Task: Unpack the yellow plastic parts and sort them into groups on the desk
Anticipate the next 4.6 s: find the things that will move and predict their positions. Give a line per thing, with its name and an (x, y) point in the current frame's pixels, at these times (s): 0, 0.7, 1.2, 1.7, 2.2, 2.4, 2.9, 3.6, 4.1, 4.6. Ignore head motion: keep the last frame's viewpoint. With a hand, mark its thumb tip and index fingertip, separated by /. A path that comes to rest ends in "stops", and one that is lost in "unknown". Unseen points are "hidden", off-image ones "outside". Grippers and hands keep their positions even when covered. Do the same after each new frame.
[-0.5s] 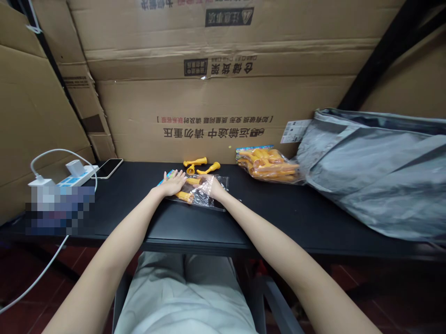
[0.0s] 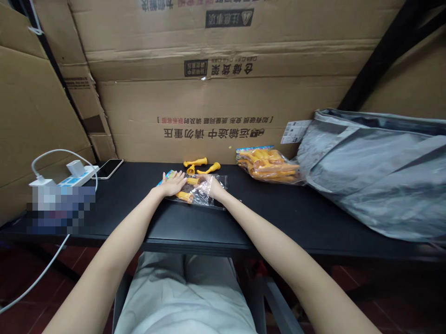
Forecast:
clear plastic bag with blue header: (192, 190) (176, 181) (176, 181) (176, 181) (178, 182) (178, 182) (180, 184) (183, 186) (184, 187) (191, 187)
yellow plastic toy leg: (191, 181) (175, 175) stops
yellow plastic toy leg: (209, 169) (207, 172) (211, 170) (214, 173) (206, 171) (202, 184) (200, 183) (199, 179) (198, 178) (191, 179)
left hand: (186, 179)/(185, 173) (166, 172)/(165, 169) unknown
right hand: (195, 186)/(193, 178) (213, 177)/(212, 164) (208, 176)/(203, 175) (219, 178)/(220, 176) (214, 176)/(214, 176) (213, 185)/(211, 184) (200, 184)/(201, 184) (205, 183)/(205, 185) (206, 182)/(207, 184) (202, 183)/(201, 185)

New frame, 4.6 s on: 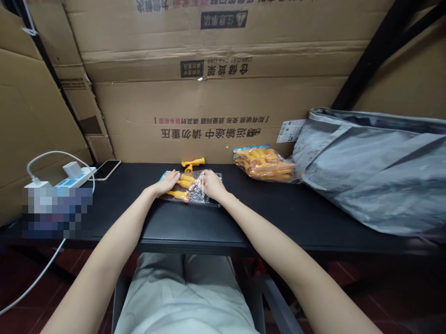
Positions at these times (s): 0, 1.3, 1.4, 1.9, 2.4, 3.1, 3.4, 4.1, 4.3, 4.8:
clear plastic bag with blue header: (189, 187) (172, 181) (172, 180) (164, 179) (165, 178) (166, 178) (167, 178) (171, 179) (172, 179) (179, 183)
yellow plastic toy leg: (189, 179) (168, 174) (168, 174) hidden hidden hidden hidden hidden hidden hidden
yellow plastic toy leg: (188, 169) (188, 169) (188, 169) (188, 169) (187, 170) (217, 176) (217, 175) (215, 172) (210, 169) (195, 182)
yellow plastic toy leg: (193, 162) (193, 162) (193, 162) (194, 161) (194, 160) (225, 166) (230, 166) (222, 167) stops
left hand: (179, 173)/(179, 172) (161, 173)/(162, 167) (160, 172)/(161, 167) (158, 170)/(157, 168) (158, 170)/(157, 168) (161, 170)/(158, 166) (155, 167)/(158, 168) (165, 173)/(166, 178) (166, 173)/(167, 177) (165, 166)/(170, 172)
right hand: (199, 183)/(198, 185) (205, 177)/(198, 177) (205, 177)/(198, 177) (192, 162)/(188, 158) (185, 162)/(181, 168) (214, 173)/(210, 176) (219, 169)/(217, 175) (219, 176)/(213, 170) (214, 173)/(209, 165) (201, 186)/(195, 185)

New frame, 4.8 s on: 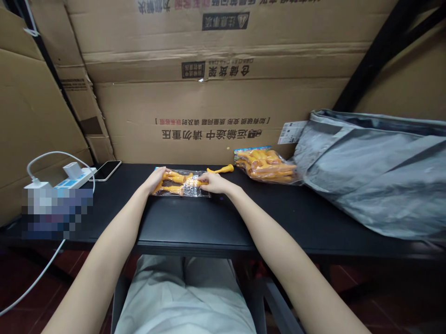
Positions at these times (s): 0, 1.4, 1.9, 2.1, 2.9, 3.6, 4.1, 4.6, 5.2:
left hand: (166, 167)/(171, 172) (171, 182)/(163, 186) (172, 182)/(165, 187) (173, 182)/(166, 187) (169, 183)/(168, 185) (169, 181)/(166, 182) (169, 182)/(167, 183) (169, 181)/(166, 180) (161, 178)/(160, 179)
right hand: (201, 187)/(195, 186) (191, 185)/(190, 183) (191, 184)/(190, 178) (191, 183)/(190, 179) (193, 182)/(194, 179) (195, 181)/(193, 178) (192, 185)/(190, 181) (192, 183)/(192, 183) (218, 175)/(212, 171)

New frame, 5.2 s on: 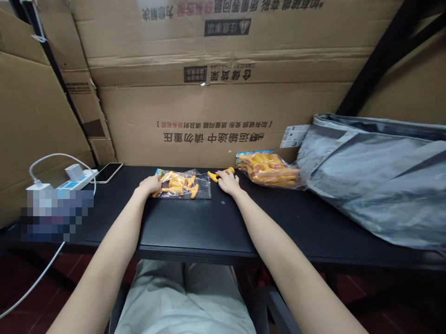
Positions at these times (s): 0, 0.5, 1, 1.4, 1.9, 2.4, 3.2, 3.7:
yellow plastic toy leg: (222, 173) (219, 184) (208, 181) (201, 185) (195, 181) (195, 179) (186, 181) hidden
left hand: (162, 180)/(161, 182) (162, 179)/(159, 181) (168, 174)/(168, 172) (168, 171)/(169, 171) (166, 168)/(171, 171) (165, 167)/(170, 171) (175, 174)/(171, 170) (172, 168)/(174, 171)
right hand: (220, 178)/(213, 174) (217, 180)/(223, 176) (219, 183)/(214, 183) (212, 189)/(209, 188) (198, 186)/(195, 183) (205, 185)/(200, 183) (196, 182)/(194, 180) (193, 184)/(196, 182)

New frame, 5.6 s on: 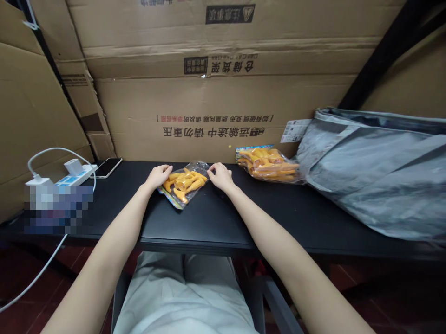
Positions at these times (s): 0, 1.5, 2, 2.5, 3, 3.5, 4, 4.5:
clear plastic bag with blue header: (183, 184) (185, 194) (184, 193) (186, 198) (185, 197) (181, 197) (187, 200) (190, 198)
right hand: (209, 171)/(209, 172) (204, 177)/(206, 176) (200, 178)/(203, 177) (203, 182)/(204, 179) (205, 182)/(204, 182) (195, 178)/(206, 187) (194, 185)/(194, 186) (194, 183)/(194, 182)

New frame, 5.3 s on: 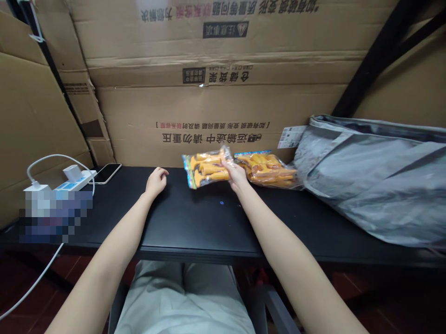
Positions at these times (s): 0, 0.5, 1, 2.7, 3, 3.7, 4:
clear plastic bag with blue header: (208, 168) (262, 159) hidden (264, 159) stops
left hand: (164, 175)/(169, 176) (165, 176)/(170, 177) (166, 176)/(171, 177) (140, 177)/(135, 173) (116, 188)/(110, 192) unknown
right hand: (220, 160)/(223, 163) (278, 157)/(289, 156) unknown

